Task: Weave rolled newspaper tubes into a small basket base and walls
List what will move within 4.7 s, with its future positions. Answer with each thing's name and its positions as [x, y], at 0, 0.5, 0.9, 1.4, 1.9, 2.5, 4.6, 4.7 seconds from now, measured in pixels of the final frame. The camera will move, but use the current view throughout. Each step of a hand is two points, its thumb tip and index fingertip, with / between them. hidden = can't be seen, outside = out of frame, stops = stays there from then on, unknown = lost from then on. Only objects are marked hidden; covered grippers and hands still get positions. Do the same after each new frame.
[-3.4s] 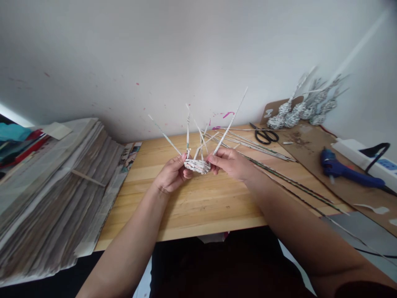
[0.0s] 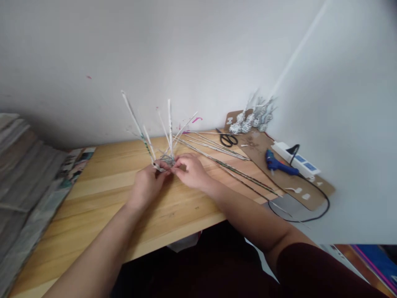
left hand: [171, 171]/[170, 171] [170, 172]/[173, 171] [170, 171]/[173, 170] [171, 171]/[172, 170] [165, 169]/[166, 168] [157, 170]/[160, 170] [170, 168]/[168, 168] [170, 167]/[168, 167]
right hand: [172, 169]/[175, 170] [174, 171]/[176, 172] [172, 171]/[176, 173] [173, 170]/[177, 172] [173, 163]/[180, 168] [185, 159]/[186, 160] unknown

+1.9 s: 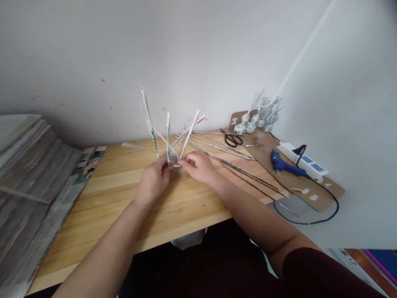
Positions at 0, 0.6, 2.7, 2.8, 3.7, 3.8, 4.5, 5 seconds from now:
small woven newspaper basket with spokes: [171, 160] [165, 165] [174, 164] stops
blue hot glue gun: [283, 165] [283, 165] hidden hidden [199, 183] stops
left hand: [171, 167]/[172, 167] [164, 168]/[166, 168] [176, 166]/[174, 167] [176, 166]/[174, 165] [179, 168]/[177, 168] stops
right hand: [179, 162]/[185, 166] [190, 158]/[191, 159] unknown

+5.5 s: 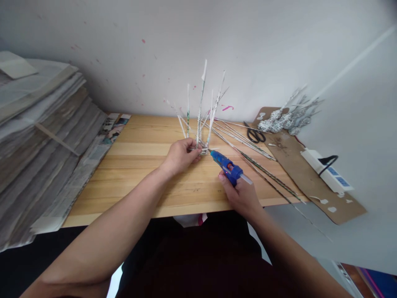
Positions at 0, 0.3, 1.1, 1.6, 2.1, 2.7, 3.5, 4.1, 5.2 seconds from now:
small woven newspaper basket with spokes: [199, 148] [199, 148] [198, 146] [197, 142] [195, 139] [194, 139] [193, 138] [198, 146] [200, 147]
blue hot glue gun: [228, 167] [228, 168] [330, 183] [305, 172] [307, 174] stops
long rolled newspaper tube: [273, 187] [273, 187] [273, 187] [273, 187] [274, 185] [257, 168] [248, 153] [258, 165] [256, 165]
left hand: [202, 151]/[200, 151] [202, 150]/[200, 150] [203, 150]/[197, 150] [201, 146]/[196, 146] [199, 143]/[193, 144] [197, 142]/[191, 143] [196, 141]/[191, 142] [204, 148]/[201, 147] [205, 151]/[202, 149]
right hand: [222, 176]/[221, 175] [222, 175]/[222, 176] [335, 192]/[330, 180] [305, 176]/[308, 171] [270, 184]/[273, 190] [241, 159]/[240, 160] [235, 143]/[232, 143] [228, 151]/[222, 153] [224, 151]/[220, 154]

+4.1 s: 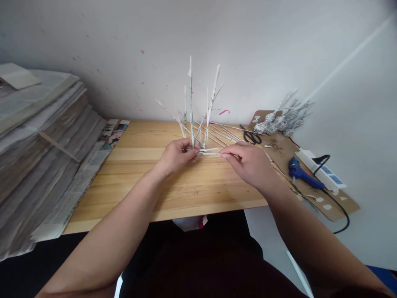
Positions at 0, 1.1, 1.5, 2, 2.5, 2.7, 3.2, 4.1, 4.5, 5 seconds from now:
small woven newspaper basket with spokes: [197, 149] [199, 150] [199, 150] [200, 150] [200, 151] [201, 152] [202, 156] stops
left hand: [202, 152]/[199, 150] [203, 154]/[201, 152] [204, 156]/[201, 153] [204, 158]/[202, 155] [204, 157]/[202, 155] [204, 157]/[201, 156] [204, 161]/[202, 159] [204, 163]/[201, 162] [204, 163]/[202, 161] [203, 160]/[202, 158]
right hand: [225, 153]/[220, 155] [222, 153]/[218, 156] [222, 154]/[219, 156] [222, 154]/[219, 158] [222, 155]/[219, 159] [219, 156]/[217, 158] [211, 159]/[209, 160] [210, 162]/[210, 162] stops

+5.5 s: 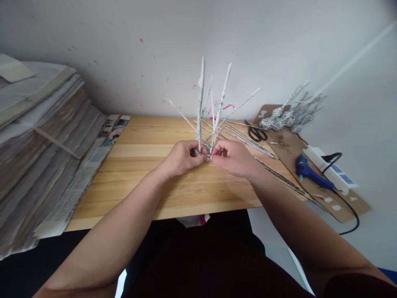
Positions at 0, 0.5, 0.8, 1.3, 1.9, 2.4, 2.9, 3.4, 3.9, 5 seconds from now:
small woven newspaper basket with spokes: [205, 153] [205, 153] [205, 153] [205, 154] [205, 154] [204, 150] [202, 145] [203, 146] [203, 147] [204, 152]
long rolled newspaper tube: [258, 164] [259, 164] [258, 165] [258, 166] [259, 168] [258, 169] [258, 171] [257, 174] stops
left hand: [204, 159]/[206, 156] [205, 159]/[205, 157] [205, 159]/[205, 157] [205, 160]/[204, 158] [205, 160]/[204, 158] [205, 157]/[203, 154] [207, 154]/[201, 148] [206, 156]/[200, 149] [207, 156]/[201, 148] [209, 147]/[206, 149]
right hand: [213, 158]/[213, 158] [211, 160]/[213, 159] [210, 159]/[212, 158] [212, 159]/[212, 159] [215, 162]/[212, 160] [219, 155]/[216, 154] [231, 157]/[230, 158] [230, 162]/[229, 166] stops

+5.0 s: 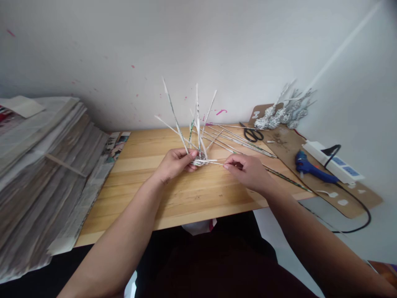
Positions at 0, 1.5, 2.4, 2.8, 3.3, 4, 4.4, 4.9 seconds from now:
small woven newspaper basket with spokes: [198, 159] [200, 163] [200, 165] [200, 165] [200, 166] stops
left hand: [201, 154]/[201, 156] [203, 162]/[202, 159] [204, 164]/[204, 161] [205, 164]/[206, 160] [206, 166]/[206, 161] [206, 166]/[201, 165] [207, 169]/[201, 167] [206, 170]/[201, 167]
right hand: [226, 166]/[226, 169] [214, 168]/[211, 160] [206, 165]/[206, 166] [205, 165]/[206, 166] [205, 166]/[206, 166] [205, 167]/[206, 167] stops

